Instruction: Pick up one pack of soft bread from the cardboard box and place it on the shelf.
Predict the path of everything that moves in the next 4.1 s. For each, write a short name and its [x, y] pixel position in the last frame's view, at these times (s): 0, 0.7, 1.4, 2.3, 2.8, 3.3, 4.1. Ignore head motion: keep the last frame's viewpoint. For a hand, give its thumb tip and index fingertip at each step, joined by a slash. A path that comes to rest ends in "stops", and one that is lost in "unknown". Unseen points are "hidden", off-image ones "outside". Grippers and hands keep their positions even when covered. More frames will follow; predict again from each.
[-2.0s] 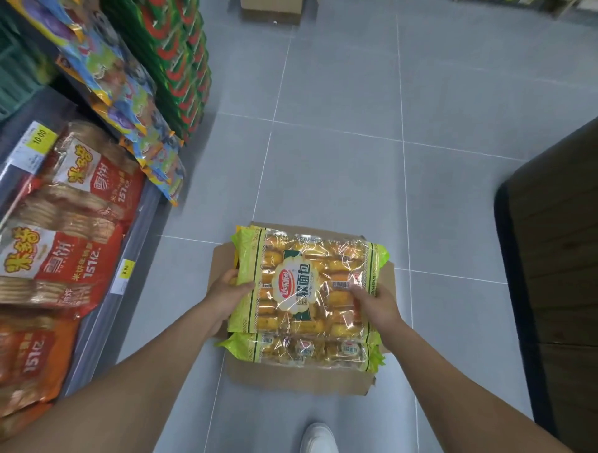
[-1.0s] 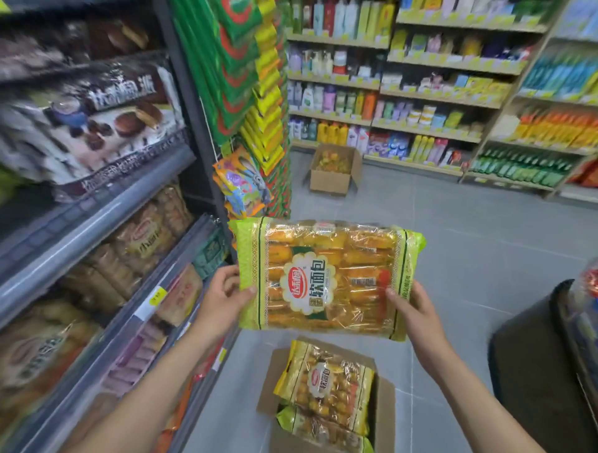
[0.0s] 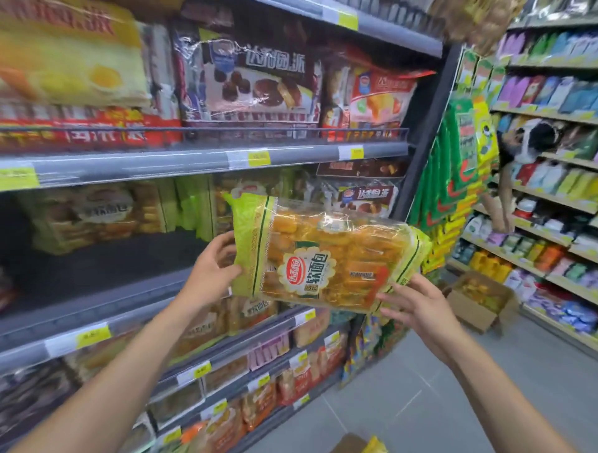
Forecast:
green-edged soft bread pack: [327, 258] [217, 301] [155, 314] [166, 336] [154, 318] [142, 300] [130, 287]
left hand: [241, 270]/[241, 235] [143, 266]/[142, 259] [68, 317]/[78, 284] [158, 313]/[159, 291] [125, 301]/[127, 287] [90, 295]/[111, 290] outside/[27, 304]
right hand: [393, 287]/[397, 295] [301, 275]/[291, 280] [219, 277]/[250, 259] [172, 288]/[151, 235] [192, 307]/[229, 238] [220, 324]/[278, 310] [202, 293]/[235, 282]

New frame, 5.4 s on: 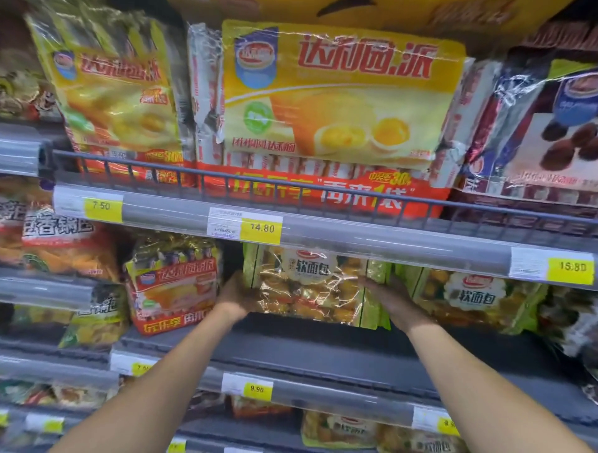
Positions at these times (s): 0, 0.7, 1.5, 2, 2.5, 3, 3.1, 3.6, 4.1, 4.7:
green-edged soft bread pack: [313, 285] [314, 284] [313, 271] [311, 272] [297, 274] stops
left hand: [258, 294]/[256, 285] [265, 310]/[268, 312] [264, 307]/[278, 294] [269, 307]/[277, 301] [279, 328]/[284, 300] outside/[343, 434] outside outside outside outside
right hand: [358, 270]/[389, 267] [338, 313]/[341, 323] [333, 312]/[335, 302] [330, 317]/[333, 301] [340, 336]/[349, 308] outside outside unknown

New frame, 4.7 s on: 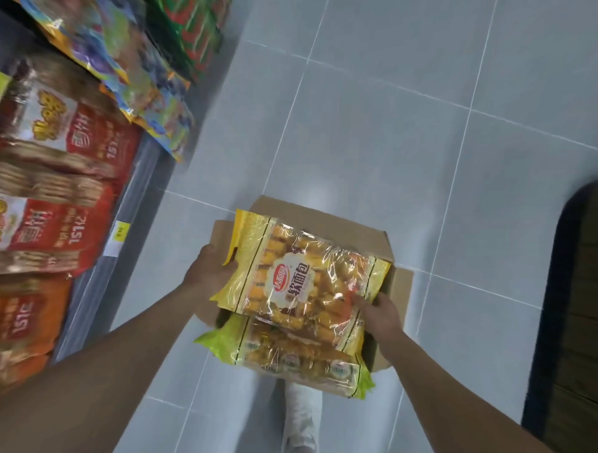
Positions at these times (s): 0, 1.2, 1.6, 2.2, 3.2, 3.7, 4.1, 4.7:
yellow-edged soft bread pack: [302, 283] [272, 320] hidden hidden hidden hidden hidden hidden
left hand: [237, 261]/[212, 247] [119, 294]/[123, 315] unknown
right hand: [351, 288]/[364, 294] [395, 321]/[380, 321] unknown

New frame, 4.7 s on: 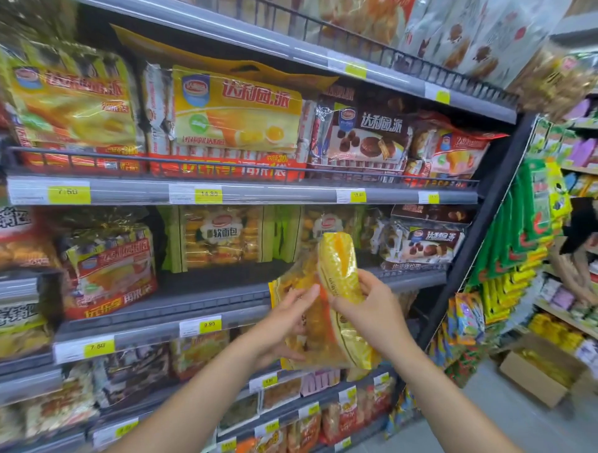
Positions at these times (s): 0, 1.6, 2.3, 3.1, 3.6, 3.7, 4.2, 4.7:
yellow-edged soft bread pack: [325, 306] [274, 322] [250, 257] [243, 245] [239, 245] [239, 246] [233, 245] [232, 243]
left hand: [320, 286]/[315, 287] [210, 298]/[233, 321] [214, 251]/[185, 252] [202, 273]/[185, 242] [210, 285]/[218, 289] [206, 285]/[213, 287] [197, 280]/[204, 280] [198, 281]/[205, 279]
right hand: [327, 297]/[339, 272] [338, 317]/[325, 321] [296, 259]/[291, 259] [281, 250]/[287, 239] [270, 270]/[269, 274] [269, 271]/[268, 274] [261, 271]/[258, 269] [261, 272]/[259, 270]

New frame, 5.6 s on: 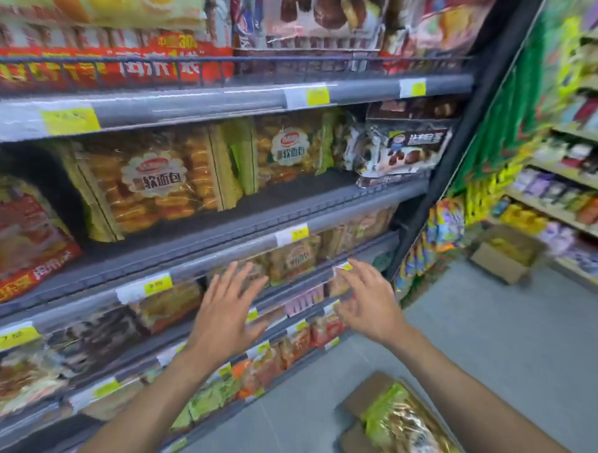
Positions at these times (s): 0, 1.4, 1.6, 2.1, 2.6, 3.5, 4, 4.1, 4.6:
green-edged soft bread pack: hidden outside outside outside [431, 440] [455, 311] [401, 254] [394, 245] [396, 216]
left hand: [272, 319]/[264, 281] [376, 445]/[393, 427] [361, 438]/[378, 435] [383, 426]/[396, 426] [394, 404]/[404, 402] [399, 270]/[399, 239] [317, 221]/[314, 183] [304, 222]/[296, 180] [263, 249]/[264, 230]
right hand: [334, 306]/[335, 274] outside outside outside outside [537, 308]/[539, 274] [490, 191]/[506, 142] [475, 164]/[495, 113] [478, 97]/[499, 39]

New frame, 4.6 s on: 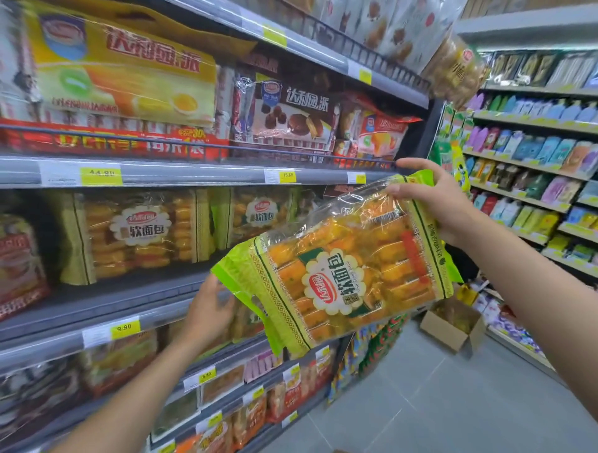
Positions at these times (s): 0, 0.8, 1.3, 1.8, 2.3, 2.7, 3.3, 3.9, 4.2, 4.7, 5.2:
green-edged soft bread pack: [344, 264] [306, 257] [286, 286] [284, 257] [305, 242] [320, 236] [225, 278] [159, 252] [152, 236] [150, 244] [147, 245]
left hand: [237, 292]/[240, 276] [221, 252]/[261, 277] [233, 266]/[230, 252] [231, 248]/[225, 236] [232, 298]/[237, 287] [221, 260]/[210, 217] [171, 274]/[157, 250] [90, 245]/[67, 248] [87, 224]/[69, 228] [100, 254]/[72, 251] [93, 277]/[67, 247]
right hand: [386, 191]/[395, 162] [377, 251]/[386, 194] [363, 309]/[359, 264] [350, 267]/[336, 272] [324, 223]/[343, 204] [326, 222]/[330, 179] [228, 249]/[214, 217] [224, 250]/[220, 248] [210, 229]/[216, 225] [197, 240]/[212, 235] [192, 239]/[210, 233]

